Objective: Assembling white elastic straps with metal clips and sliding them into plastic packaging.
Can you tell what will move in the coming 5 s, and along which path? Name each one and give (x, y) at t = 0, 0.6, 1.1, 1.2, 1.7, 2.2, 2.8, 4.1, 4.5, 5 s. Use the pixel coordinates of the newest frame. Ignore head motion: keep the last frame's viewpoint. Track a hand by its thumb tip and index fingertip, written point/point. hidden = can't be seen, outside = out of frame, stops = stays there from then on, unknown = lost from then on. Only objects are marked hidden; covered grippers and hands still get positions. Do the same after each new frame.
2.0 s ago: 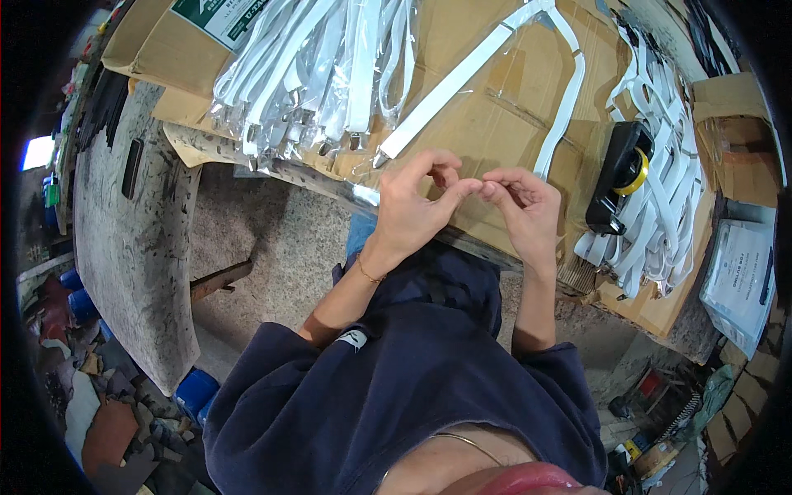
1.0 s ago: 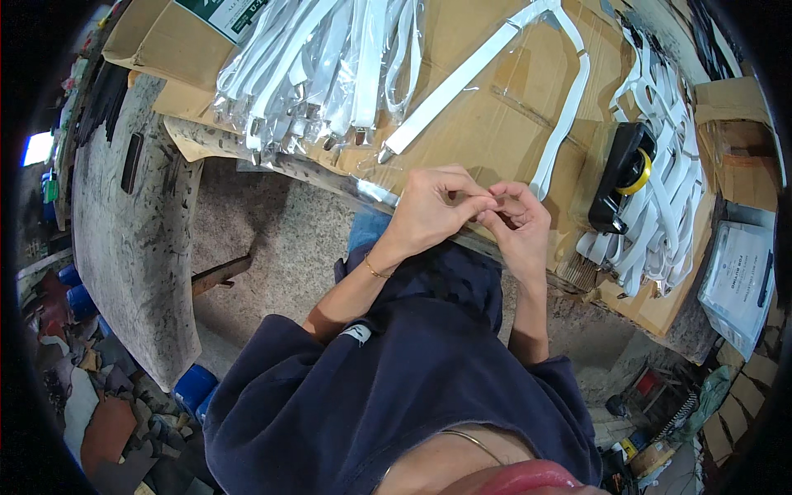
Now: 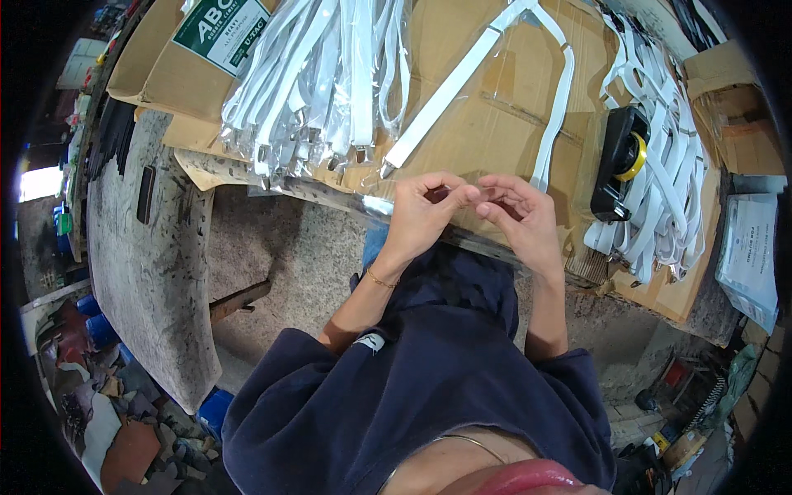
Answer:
white Y-shaped suspenders with metal clips: (501, 25) (501, 25) (501, 25) (501, 25) (513, 15) (526, 21) (523, 21) (549, 16) (546, 18) (533, 10)
clear plastic sleeve: (479, 200) (485, 195) (489, 200) (493, 200) (501, 209) (517, 211) (514, 218) (534, 194) (533, 188) (526, 187)
left hand: (473, 193)/(472, 196) (475, 188)/(470, 175) (485, 193)/(486, 186) (488, 191)/(489, 185) (496, 198)/(488, 195) (510, 202)/(496, 196) (516, 205)/(509, 198) (547, 158)/(543, 145) (544, 144)/(527, 127) (542, 132)/(522, 116)
right hand: (482, 204)/(483, 186) (494, 189)/(498, 169) (492, 201)/(499, 180) (495, 197)/(503, 177) (535, 182)/(546, 171) (545, 165)/(546, 148) (527, 169)/(529, 154) (537, 121)/(528, 128) (554, 92)/(542, 92) (556, 68)/(542, 73)

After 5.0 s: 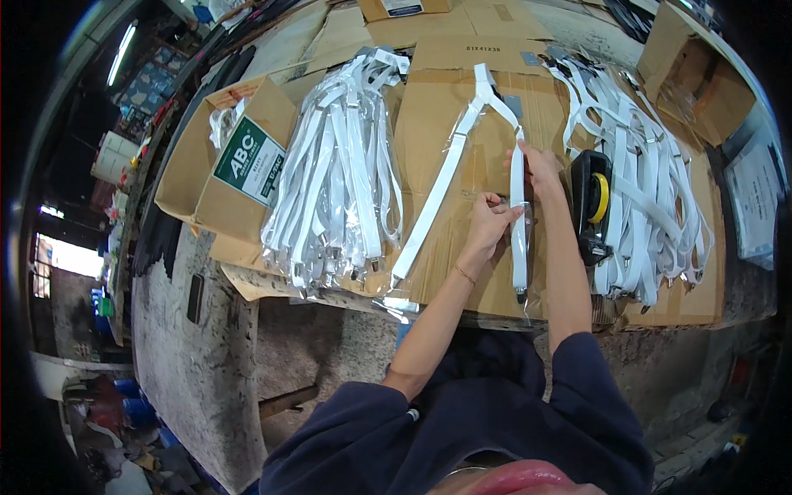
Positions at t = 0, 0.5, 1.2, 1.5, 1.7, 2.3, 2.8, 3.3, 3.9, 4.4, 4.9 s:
white Y-shaped suspenders with metal clips: (484, 97) (485, 95) (487, 97) (478, 95) (487, 95) (503, 94) (497, 109) (484, 103) (480, 111) (457, 129) (463, 156)
clear plastic sleeve: (520, 260) (518, 255) (525, 233) (519, 225) (525, 225) (545, 220) (540, 219) (528, 213) (524, 197) (523, 226) (508, 272)
left hand: (519, 207)/(501, 198) (522, 201)/(509, 188) (506, 157)/(493, 151) (503, 142)/(486, 139) (505, 130)/(492, 129) (509, 115)/(499, 115) (504, 114)/(491, 120) (490, 113)/(485, 121) (462, 118)/(457, 120) (441, 149)/(444, 144) (443, 175)/(445, 165)
right hand: (519, 142)/(510, 152) (517, 137)/(509, 137) (504, 124)/(497, 132) (501, 119)/(493, 124) (508, 119)/(500, 123) (506, 109)/(499, 114) (498, 101)/(495, 105) (491, 105)/(487, 104) (484, 112)/(476, 105) (464, 138)/(452, 111) (472, 173)/(481, 159)

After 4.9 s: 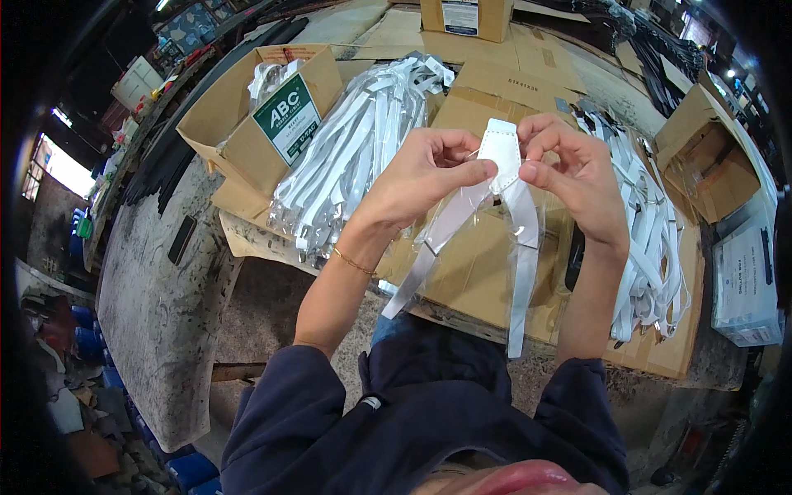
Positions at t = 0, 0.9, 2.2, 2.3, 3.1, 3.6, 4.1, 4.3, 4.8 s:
white Y-shaped suspenders with metal clips: (500, 163) (515, 186) (523, 220) (527, 223) (521, 206) (509, 206) (501, 199) (504, 198) (504, 194)
clear plastic sleeve: (525, 260) (520, 277) (524, 297) (526, 300) (524, 285) (522, 283) (522, 279) stops
left hand: (490, 167)/(491, 162) (515, 203)/(513, 198) (520, 231)/(514, 223) (524, 235)/(512, 228) (520, 210)/(511, 204) (510, 226)/(504, 190) (506, 224)/(502, 186) (507, 213)/(505, 184) (508, 209)/(502, 186)
right hand: (516, 170)/(525, 162) (526, 204)/(537, 172) (553, 262)/(557, 243) (567, 260)/(562, 226) (541, 222)/(537, 218) (534, 226)/(529, 224) (515, 197)/(513, 195) (515, 194)/(514, 191) (515, 197)/(509, 185)

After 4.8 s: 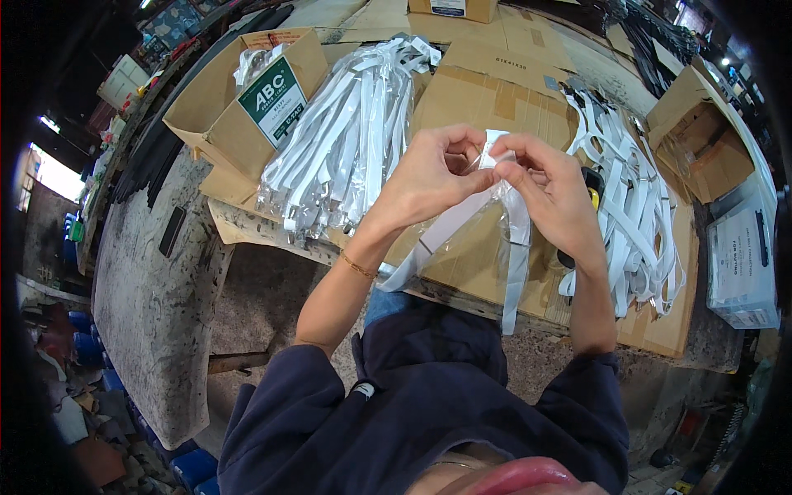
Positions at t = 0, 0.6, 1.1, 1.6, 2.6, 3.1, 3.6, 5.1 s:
white Y-shaped suspenders with metal clips: (494, 163) (504, 165) (569, 125) (517, 117) (500, 123) (511, 129) (508, 131) (511, 113)
clear plastic sleeve: (519, 247) (522, 246) (560, 226) (528, 226) (520, 213) (523, 216) (519, 219) (528, 182)
left hand: (498, 179)/(491, 157) (468, 208)/(461, 158) (382, 318)/(383, 309) (500, 116)/(497, 86) (501, 123)/(489, 107) (505, 129)/(496, 119) (499, 130)/(502, 115) (505, 106)/(504, 96)
right hand: (505, 166)/(498, 154) (513, 157)/(516, 122) (585, 115)/(600, 88) (521, 116)/(528, 80) (512, 114)/(514, 107) (529, 105)/(534, 76) (538, 123)/(534, 114) (511, 142)/(518, 123)

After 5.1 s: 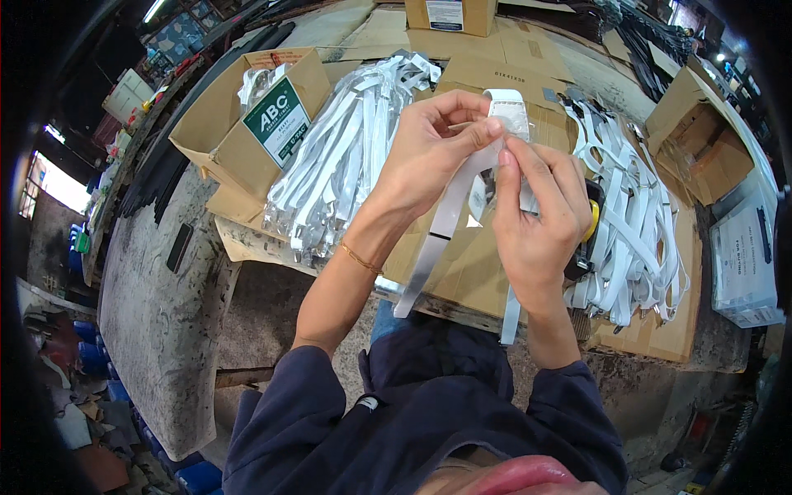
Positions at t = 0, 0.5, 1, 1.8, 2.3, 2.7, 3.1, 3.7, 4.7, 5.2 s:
white Y-shaped suspenders with metal clips: (505, 134) (494, 139) (478, 148) (463, 159) (415, 223) (425, 247) (421, 249) (430, 263) (389, 266) (373, 268)
clear plastic sleeve: (523, 200) (510, 232) (506, 232) (494, 261) (476, 261) (484, 284) (482, 284) (492, 293) (419, 253) (469, 326)
piece of clear tape: hidden hidden hidden hidden hidden hidden hidden (588, 266) (405, 275) (368, 277)
left hand: (500, 127)/(498, 116) (489, 136)/(479, 124) (458, 142)/(496, 115) (450, 149)/(461, 144) (375, 212)/(384, 211) (383, 238)/(393, 239) (387, 242)/(396, 242) (399, 254)/(409, 255) (356, 263)/(365, 254) (344, 284)/(351, 275)
right hand: (506, 161)/(512, 144) (491, 154)/(515, 110) (477, 162)/(496, 100) (477, 174)/(476, 157) (555, 219)/(560, 203) (588, 252)/(584, 255) (586, 253)/(582, 259) (592, 262)/(597, 258) (412, 285)/(426, 280) (374, 285)/(375, 280)

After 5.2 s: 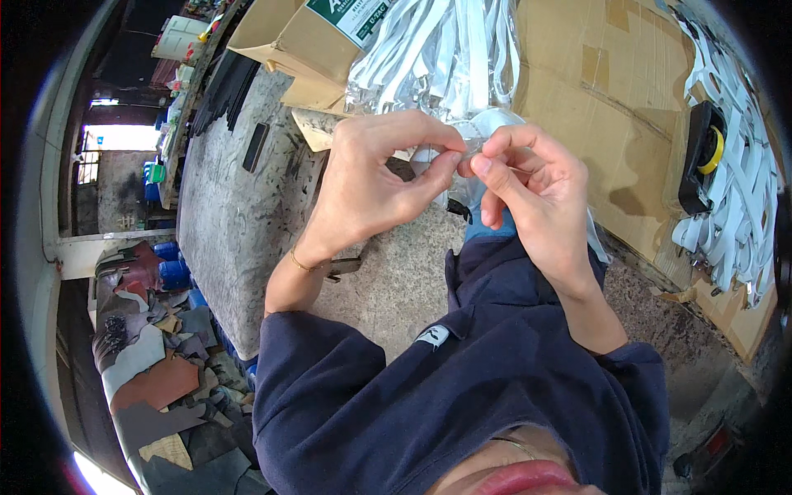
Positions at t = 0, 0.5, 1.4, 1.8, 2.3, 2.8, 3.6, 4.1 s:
white Y-shaped suspenders with metal clips: (480, 142) (477, 133) (485, 120) (494, 117) (490, 122) (501, 55) (530, 19) (535, 32)
clear plastic sleeve: (594, 238) (501, 112) (515, 111) (532, 114) (561, 174) (573, 138) (592, 133) (587, 133)
piece of clear tape: (474, 152) (476, 143) (475, 141) (484, 134) hidden hidden hidden hidden
left hand: (441, 161)/(451, 149) (452, 149)/(459, 138) (452, 145)/(461, 134) (463, 138)/(471, 126) (466, 113)/(458, 56) (497, 46)/outside (505, 61)/(499, 28) (509, 45)/(503, 34)
right hand: (482, 163)/(483, 157) (488, 148)/(482, 138) (482, 153)/(469, 130) (482, 148)/(482, 124) (488, 95)/(492, 67) (513, 52)/(515, 61) (539, 27)/(538, 37) (540, 39)/(540, 45)

